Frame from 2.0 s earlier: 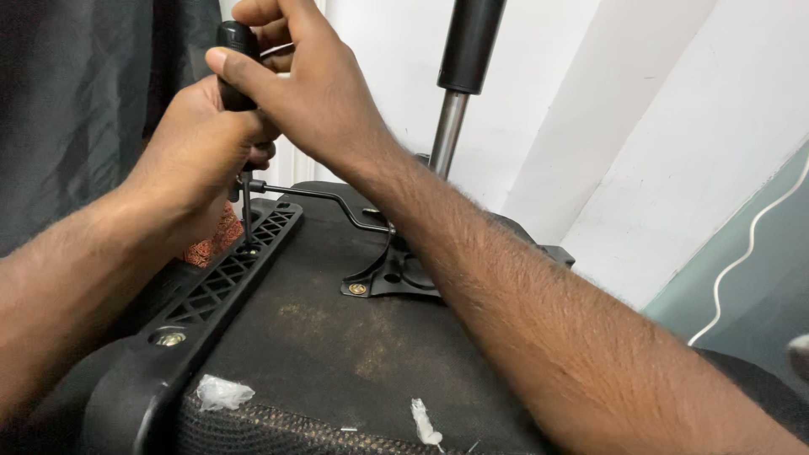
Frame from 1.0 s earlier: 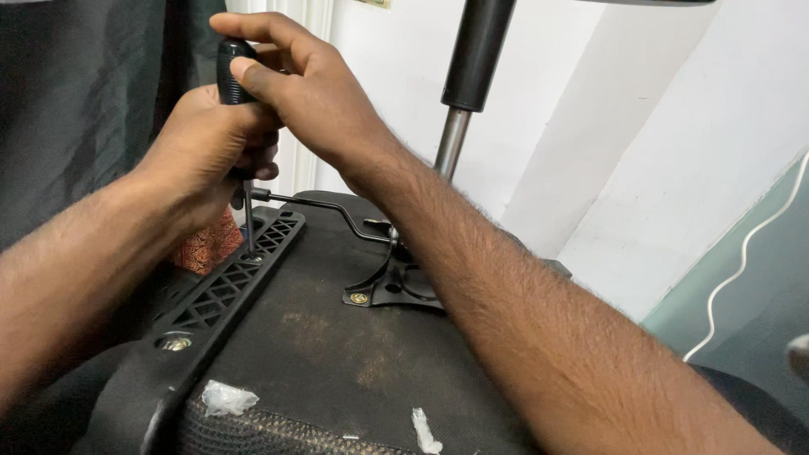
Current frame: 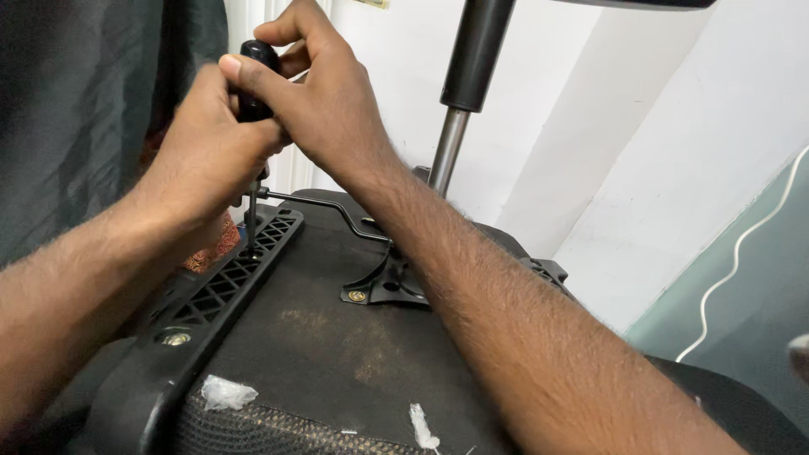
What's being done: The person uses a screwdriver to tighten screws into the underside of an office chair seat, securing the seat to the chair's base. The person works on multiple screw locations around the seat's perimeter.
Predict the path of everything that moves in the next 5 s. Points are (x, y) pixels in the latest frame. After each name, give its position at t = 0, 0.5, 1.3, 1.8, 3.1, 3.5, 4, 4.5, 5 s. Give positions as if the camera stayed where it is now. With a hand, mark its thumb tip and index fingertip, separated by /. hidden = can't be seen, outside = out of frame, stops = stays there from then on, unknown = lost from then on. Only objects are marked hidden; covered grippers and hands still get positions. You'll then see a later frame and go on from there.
black-handled screwdriver: (255, 144) (252, 142) (256, 147) (253, 144) (275, 138) (272, 149) (262, 149) (255, 153) (254, 151)
left hand: (279, 132)/(271, 99) (290, 110)/(285, 106) (294, 115)/(284, 108) (293, 114)/(291, 104) (328, 127)/(280, 73) (320, 118)/(311, 107) (294, 128)/(269, 86) (293, 117)/(292, 100) (303, 114)/(282, 108)
right hand: (235, 64)/(259, 37) (261, 65)/(241, 25) (253, 73)/(232, 31) (250, 62)/(245, 37) (251, 70)/(268, 42) (275, 67)/(254, 32) (246, 77)/(245, 40) (260, 72)/(250, 38) (261, 73)/(256, 48)

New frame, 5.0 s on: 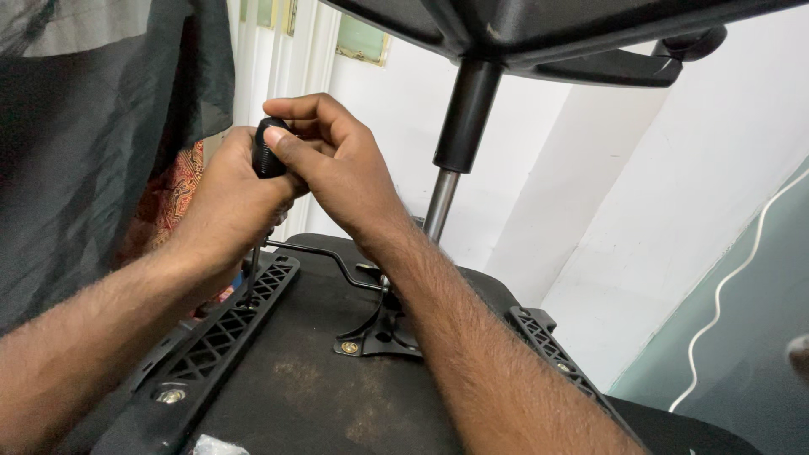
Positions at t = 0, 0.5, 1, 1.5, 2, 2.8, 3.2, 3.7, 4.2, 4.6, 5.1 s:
left hand: (309, 169)/(291, 162) (295, 184)/(280, 160) (307, 165)/(301, 168) (302, 183)/(295, 162) (296, 174)/(289, 163) (297, 177)/(277, 159) (306, 174)/(299, 154) (291, 188)/(282, 156) (302, 167)/(294, 167) (295, 185)/(295, 159) (295, 182)/(296, 153)

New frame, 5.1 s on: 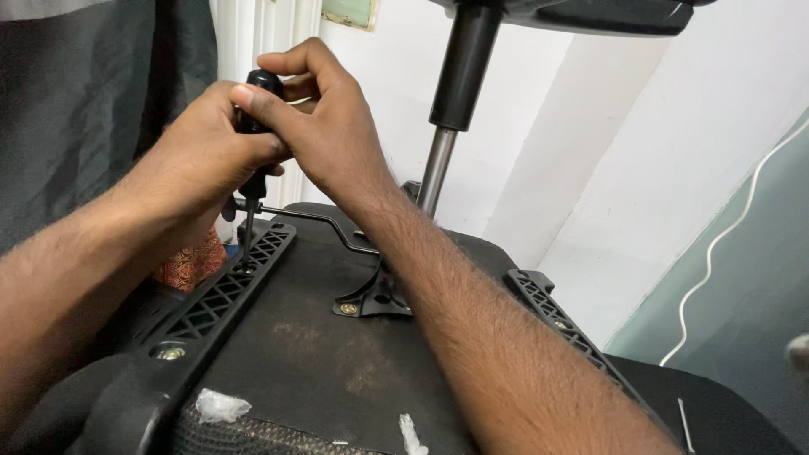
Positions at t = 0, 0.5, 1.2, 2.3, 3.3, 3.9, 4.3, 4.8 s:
left hand: (284, 145)/(283, 115) (283, 118)/(273, 121) (295, 137)/(288, 129) (292, 139)/(266, 107) (301, 129)/(296, 103) (275, 124)/(261, 96) (286, 119)/(280, 116) (275, 134)/(280, 103)
right hand: (248, 93)/(266, 70) (263, 92)/(250, 51) (256, 77)/(255, 51) (249, 79)/(277, 58) (234, 69)/(257, 49) (233, 69)/(261, 45) (240, 66)/(237, 42) (214, 67)/(241, 49)

